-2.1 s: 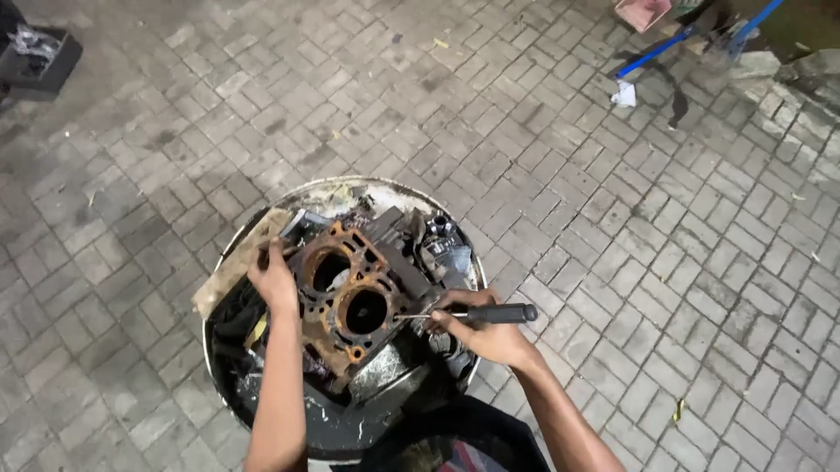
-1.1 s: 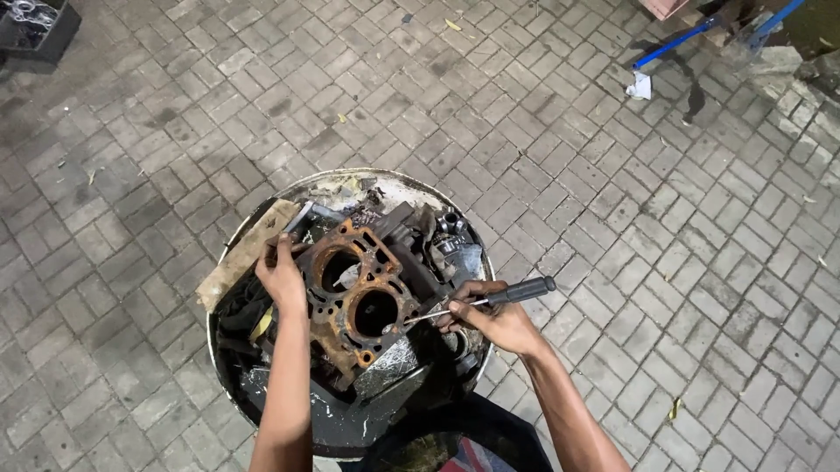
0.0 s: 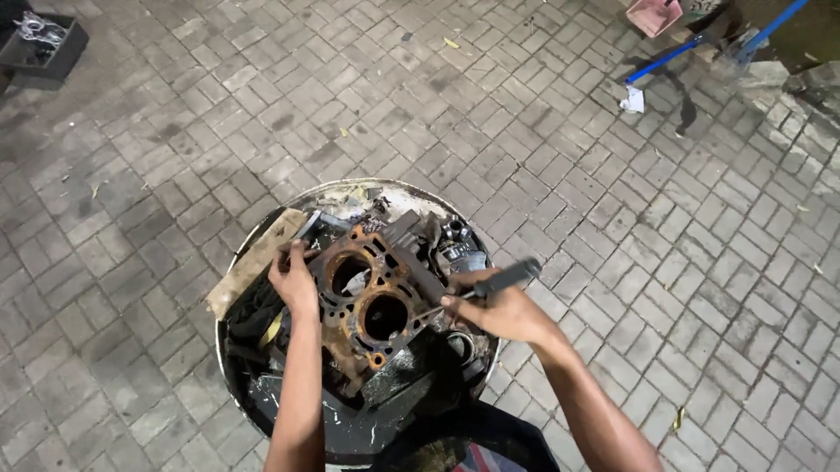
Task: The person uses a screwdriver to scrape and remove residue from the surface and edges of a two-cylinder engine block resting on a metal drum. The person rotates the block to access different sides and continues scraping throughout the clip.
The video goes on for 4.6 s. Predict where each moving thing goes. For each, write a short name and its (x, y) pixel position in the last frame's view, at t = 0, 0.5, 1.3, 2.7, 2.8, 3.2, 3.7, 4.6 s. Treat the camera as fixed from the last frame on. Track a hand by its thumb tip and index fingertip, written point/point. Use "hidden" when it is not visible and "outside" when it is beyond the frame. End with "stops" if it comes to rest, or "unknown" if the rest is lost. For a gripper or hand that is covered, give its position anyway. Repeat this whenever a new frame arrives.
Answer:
black-handled screwdriver: (486, 286) (492, 340) (428, 328) (494, 343) (502, 351) (475, 396) (480, 421) (471, 425)
right hand: (446, 303)/(450, 289) (453, 333)/(446, 327) (412, 332)/(416, 323) (456, 329)/(451, 331) (455, 335)/(449, 336) (428, 376)/(426, 371) (456, 391)/(436, 388) (449, 396)/(433, 391)

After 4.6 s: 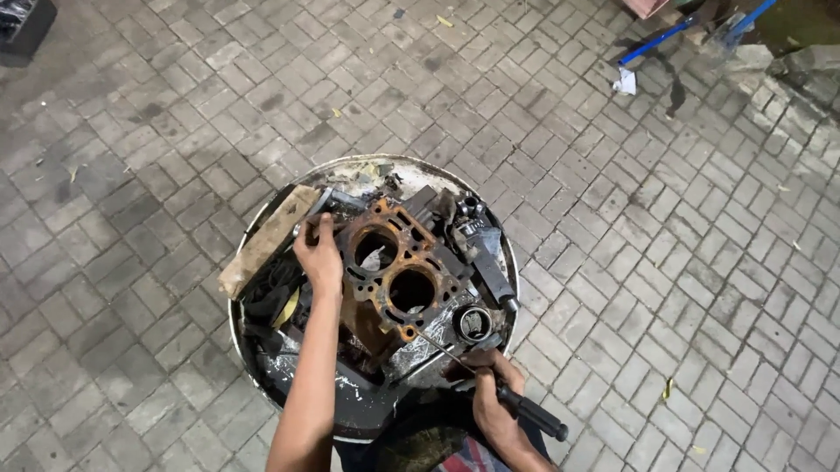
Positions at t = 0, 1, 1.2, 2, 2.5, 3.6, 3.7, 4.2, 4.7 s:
black-handled screwdriver: (505, 395) (500, 301) (472, 310) (481, 437) (472, 429) (465, 429) (462, 431) (423, 436) (414, 449)
rusty two-cylinder engine block: (391, 278) (391, 279) (391, 280) (392, 282) (375, 279) stops
right hand: (481, 368)/(464, 364) (471, 298)/(459, 315) (447, 315)/(438, 324) (451, 387)/(443, 378) (463, 384)/(445, 377) (453, 386)/(435, 372) (451, 387)/(433, 374) (426, 384)/(416, 370) (425, 399)/(415, 380)

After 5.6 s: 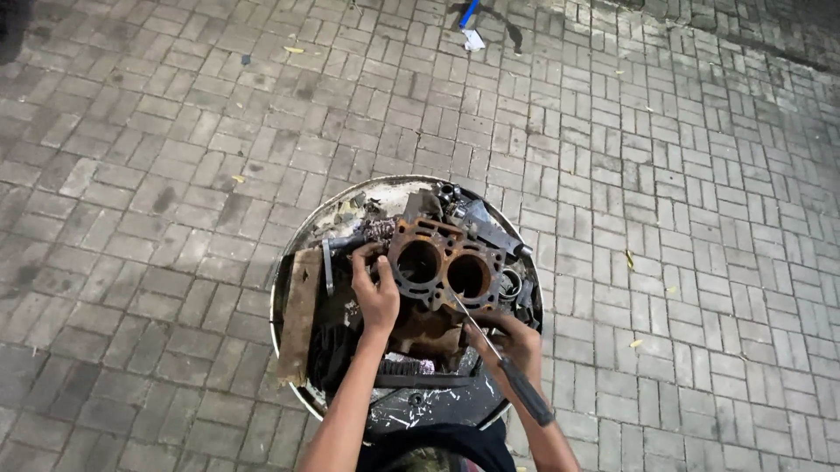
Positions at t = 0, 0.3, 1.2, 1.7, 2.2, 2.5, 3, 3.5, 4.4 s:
black-handled screwdriver: (507, 367) (499, 345) (515, 322) (515, 331) (516, 328) (515, 320) (520, 309) (515, 314) (518, 290)
right hand: (471, 330)/(473, 317) (462, 314)/(461, 303) (469, 286)/(464, 287) (468, 293)/(464, 291) (469, 290)/(466, 289) (468, 284)/(466, 285) (469, 279)/(465, 286) (467, 280)/(464, 286) (468, 269)/(464, 274)

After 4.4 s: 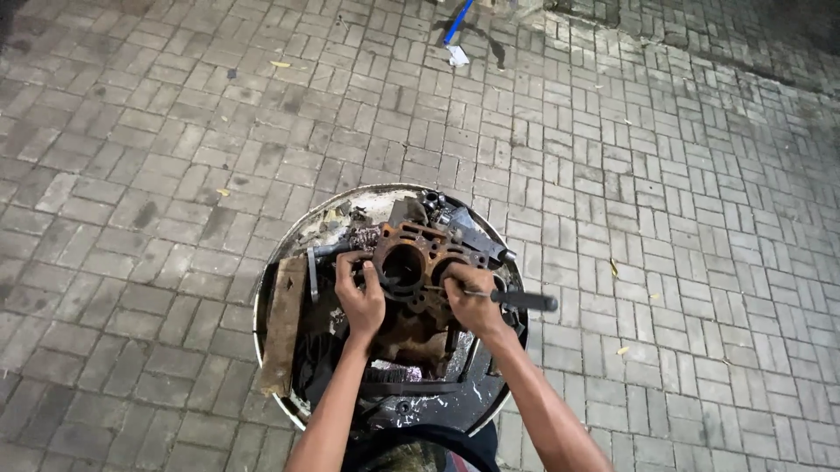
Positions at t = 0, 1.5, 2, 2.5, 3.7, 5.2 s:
black-handled screwdriver: (499, 298) (495, 324) (499, 319) (494, 325) (498, 362) (489, 346)
right hand: (449, 278)/(446, 282) (441, 294)/(439, 294) (450, 288)/(448, 293) (445, 296)/(446, 294) (456, 313)/(454, 298) (448, 317)/(444, 305)

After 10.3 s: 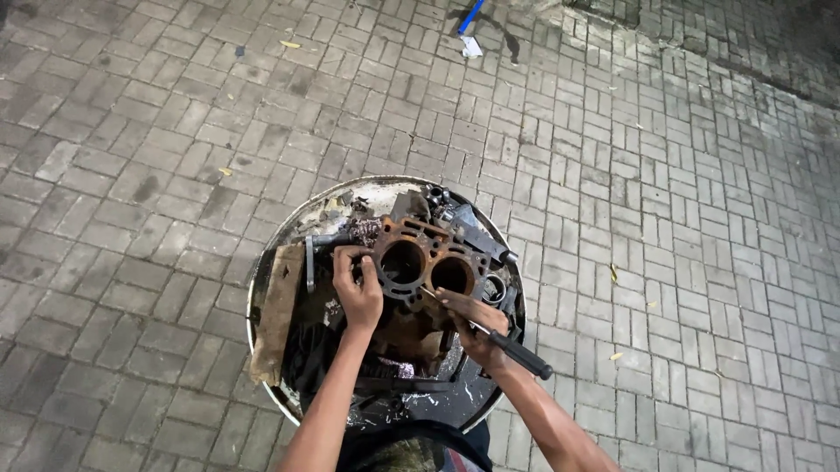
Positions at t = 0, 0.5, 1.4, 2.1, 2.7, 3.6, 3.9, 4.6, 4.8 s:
black-handled screwdriver: (496, 338) (495, 337) (495, 328) (499, 329) (487, 313) (477, 355) (483, 354) (481, 356) (491, 344)
right hand: (449, 308)/(444, 302) (450, 306)/(444, 300) (449, 304)/(445, 295) (451, 304)/(447, 296) (442, 299)/(435, 287) (449, 321)/(448, 306) (452, 322)/(449, 306) (453, 325)/(448, 312) (455, 317)/(448, 303)

